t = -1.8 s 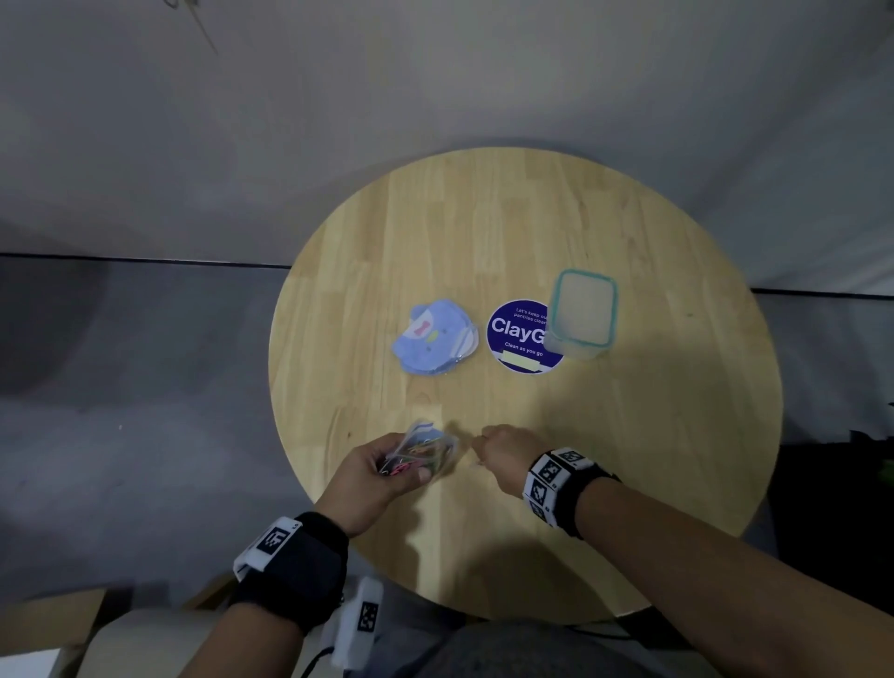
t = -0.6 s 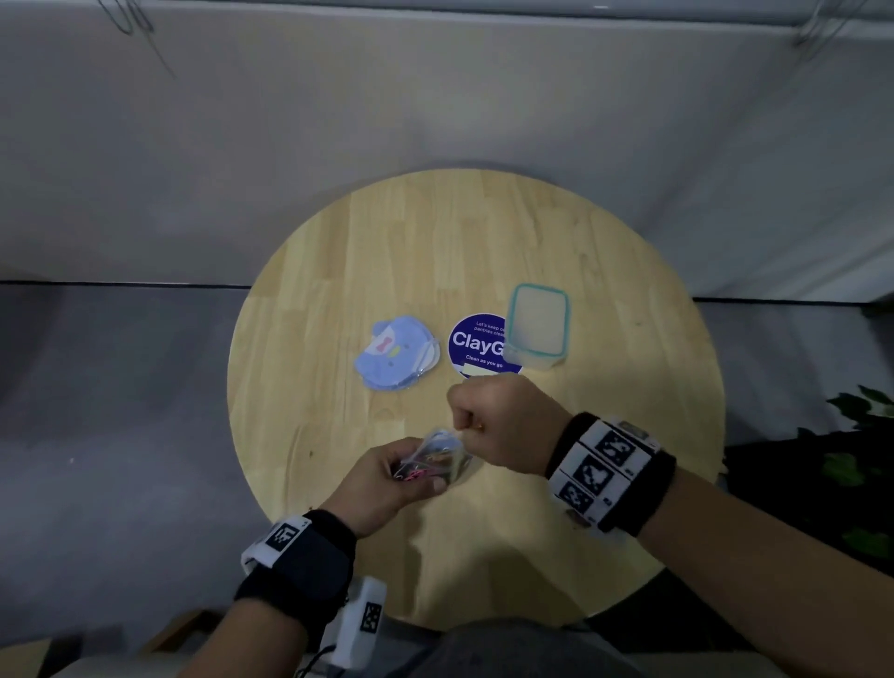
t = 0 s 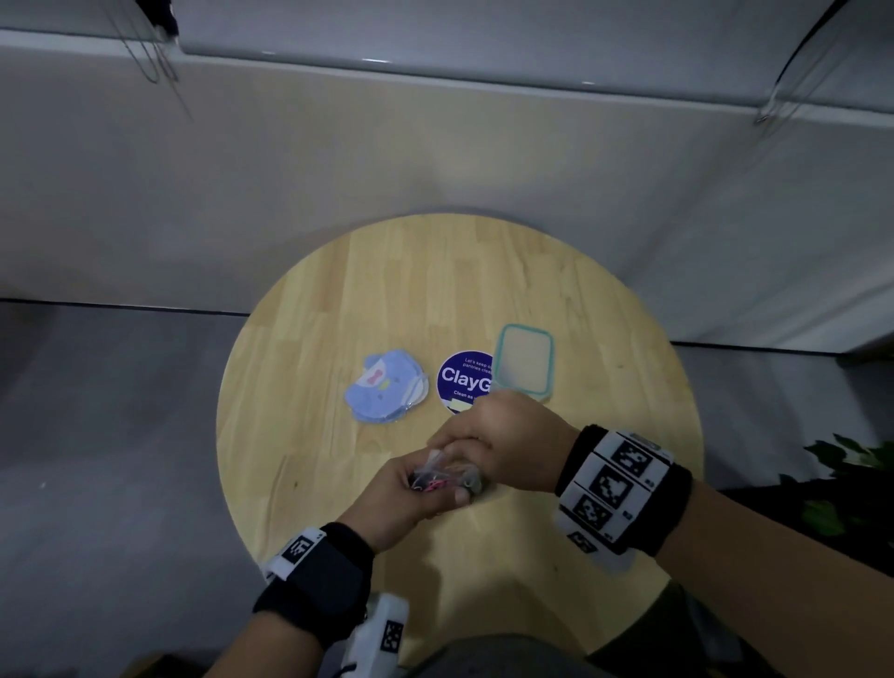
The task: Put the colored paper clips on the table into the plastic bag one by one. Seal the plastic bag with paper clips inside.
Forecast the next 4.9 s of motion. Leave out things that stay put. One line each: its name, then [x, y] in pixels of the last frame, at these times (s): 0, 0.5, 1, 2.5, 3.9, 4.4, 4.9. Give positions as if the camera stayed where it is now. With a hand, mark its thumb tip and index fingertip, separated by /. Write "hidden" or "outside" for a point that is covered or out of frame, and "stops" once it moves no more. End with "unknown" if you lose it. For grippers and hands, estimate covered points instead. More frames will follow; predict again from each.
clear plastic bag of colored paper clips: [447, 479] [467, 437] [451, 410] [483, 489] [510, 441] [517, 451] [525, 443]
left hand: [469, 496]/[468, 478] [478, 446]/[481, 439] [450, 398]/[455, 388] [469, 452]/[472, 456] [501, 401]/[504, 408] [508, 422]/[505, 430] [485, 414]/[480, 422]
right hand: [448, 440]/[432, 442] [485, 436]/[460, 413] [451, 392]/[437, 379] [505, 442]/[506, 424] [518, 404]/[522, 409] [524, 427]/[527, 431] [546, 414]/[551, 421]

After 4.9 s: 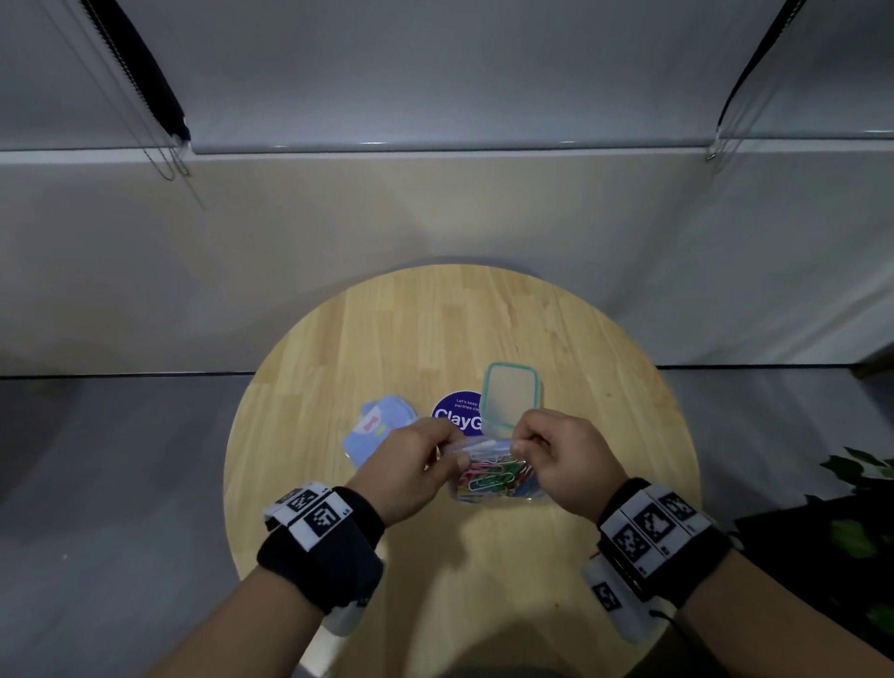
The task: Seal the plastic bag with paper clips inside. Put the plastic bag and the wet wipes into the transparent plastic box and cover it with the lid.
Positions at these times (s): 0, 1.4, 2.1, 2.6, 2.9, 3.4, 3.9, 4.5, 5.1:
clear plastic bag of colored paper clips: [494, 474] [487, 500] [488, 505] [482, 485] [531, 478] [517, 467] stops
blue pack of wet wipes: [379, 431] [379, 431] [379, 431] [379, 431] [379, 431] [390, 425] [397, 438] [389, 489] [391, 497]
transparent lid with teal rim: [511, 398] [511, 398] [511, 398] [511, 398] [511, 398] [511, 398] [500, 388] [446, 512] [451, 514]
transparent plastic box: [510, 408] [510, 408] [510, 408] [510, 408] [510, 408] [510, 408] [497, 394] [443, 512] [450, 515]
left hand: [461, 450]/[457, 458] [468, 467]/[460, 469] [445, 472]/[433, 480] [437, 453]/[442, 466] [407, 447]/[411, 455] [385, 452]/[365, 425] [377, 449]/[365, 444] [407, 513]/[418, 528] [414, 514]/[399, 546]
right hand: [517, 445]/[521, 452] [491, 462]/[498, 468] [508, 465]/[518, 473] [520, 484]/[529, 492] [566, 501]/[569, 509] [547, 490]/[571, 515] [504, 402]/[532, 379] [465, 510]/[468, 506] [485, 523]/[509, 520]

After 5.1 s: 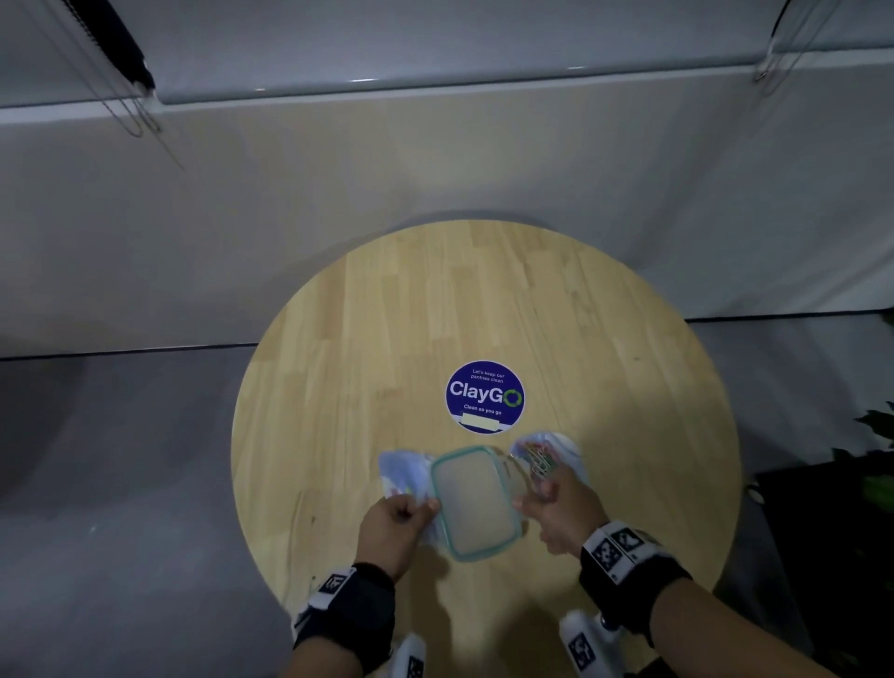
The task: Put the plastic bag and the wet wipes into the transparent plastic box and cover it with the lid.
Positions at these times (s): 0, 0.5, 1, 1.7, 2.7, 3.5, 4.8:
blue pack of wet wipes: [409, 486] [420, 503] [391, 462] [468, 463] [489, 498] [502, 503] [486, 513]
transparent lid with teal rim: [476, 503] [481, 490] [475, 468] [550, 388] [563, 531] [546, 559] [531, 598]
transparent plastic box: [478, 512] [484, 500] [482, 492] [517, 529] [517, 529] [517, 529] hidden
left hand: [435, 500]/[420, 530] [446, 504]/[433, 544] [410, 491]/[423, 491] [434, 485]/[453, 439] [485, 483]/[494, 434] [464, 499]/[470, 465] [462, 509]/[474, 477]
right hand: [511, 505]/[536, 501] [508, 501]/[507, 514] [502, 496]/[492, 450] [603, 410]/[591, 383] [596, 510]/[580, 493] [551, 482]/[528, 498] [491, 505]/[496, 516]

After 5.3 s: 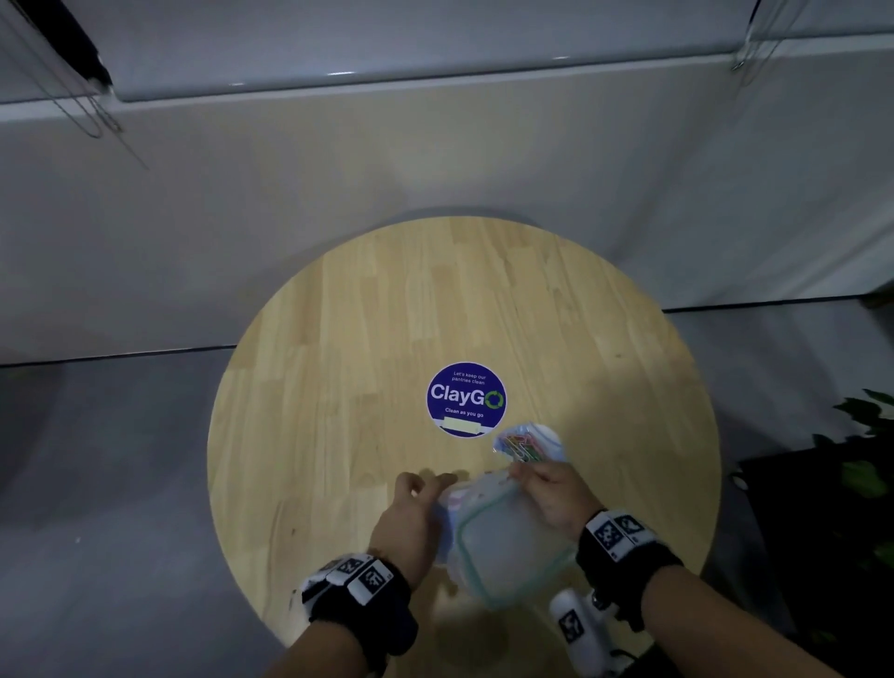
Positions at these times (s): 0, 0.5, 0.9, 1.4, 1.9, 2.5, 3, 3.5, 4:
blue pack of wet wipes: [469, 512] [467, 502] [468, 510] [476, 490] [477, 512] [475, 509] [473, 511] [473, 510] [468, 520]
transparent lid with teal rim: [514, 542] [483, 529] [521, 536] [494, 560] [482, 519] [475, 507] [474, 510] [473, 510] [471, 519]
transparent plastic box: [475, 534] [463, 535] [468, 538] [466, 526] [465, 514] [461, 514] [467, 517] [465, 529] [465, 541]
left hand: [446, 520]/[454, 474] [425, 508]/[434, 498] [416, 498]/[437, 484] [451, 497]/[442, 467] [441, 484]/[450, 493] [442, 520]/[430, 492] [433, 529]/[421, 506] [422, 528]/[421, 505] [446, 491]/[447, 478]
right hand: [508, 461]/[504, 485] [481, 476]/[493, 449] [535, 470]/[523, 469] [478, 485]/[493, 508] [472, 478]/[494, 464] [499, 464]/[500, 468] [502, 488]/[528, 487] [498, 483]/[513, 504] [523, 584]/[492, 534]

